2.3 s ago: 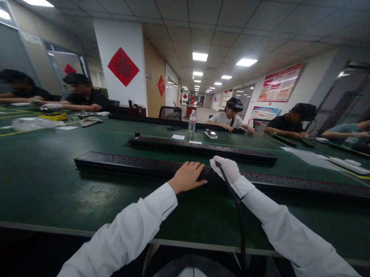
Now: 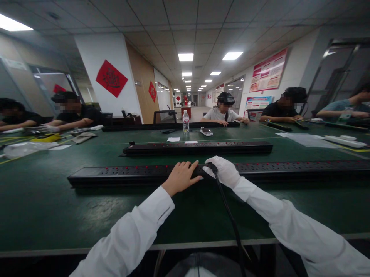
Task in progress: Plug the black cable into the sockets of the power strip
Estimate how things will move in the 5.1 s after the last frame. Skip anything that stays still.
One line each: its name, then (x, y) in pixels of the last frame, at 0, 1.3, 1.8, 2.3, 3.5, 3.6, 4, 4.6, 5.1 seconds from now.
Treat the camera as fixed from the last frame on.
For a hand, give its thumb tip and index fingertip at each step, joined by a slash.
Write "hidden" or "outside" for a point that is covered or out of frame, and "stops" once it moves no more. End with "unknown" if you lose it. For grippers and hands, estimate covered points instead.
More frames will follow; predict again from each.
right hand: (207, 167)/(207, 163) (204, 179)/(207, 163) (203, 177)/(208, 164) stops

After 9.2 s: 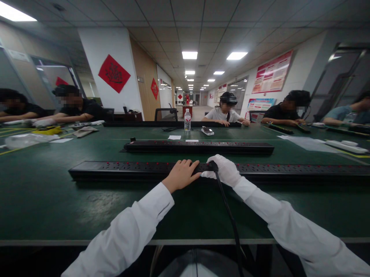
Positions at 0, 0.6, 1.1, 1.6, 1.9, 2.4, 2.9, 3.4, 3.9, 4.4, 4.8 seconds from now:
black cable with plug: (228, 206) (228, 207) (228, 207) (228, 207) (228, 207) (227, 207) (227, 206) (228, 207) (238, 205) (251, 192) (225, 202)
right hand: (204, 172)/(209, 163) (204, 174)/(209, 163) (204, 175)/(209, 163) (204, 174)/(209, 163) (204, 175)/(209, 163) (204, 173)/(209, 164) (204, 173)/(209, 164) (207, 164)/(209, 163) (214, 163)/(216, 162) (227, 146)/(228, 147) (207, 158)/(210, 159)

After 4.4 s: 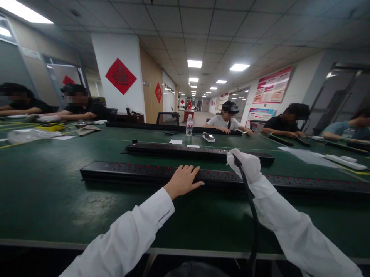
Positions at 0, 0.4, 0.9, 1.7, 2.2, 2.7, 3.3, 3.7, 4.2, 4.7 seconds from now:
black cable with plug: (252, 204) (225, 212) (241, 210) (229, 217) (226, 213) (223, 213) (224, 216) (223, 215) (223, 219) (224, 219)
right hand: (229, 155)/(230, 156) (208, 166)/(212, 167) (212, 162)/(212, 162) (208, 170)/(212, 169) (209, 171)/(212, 171) stops

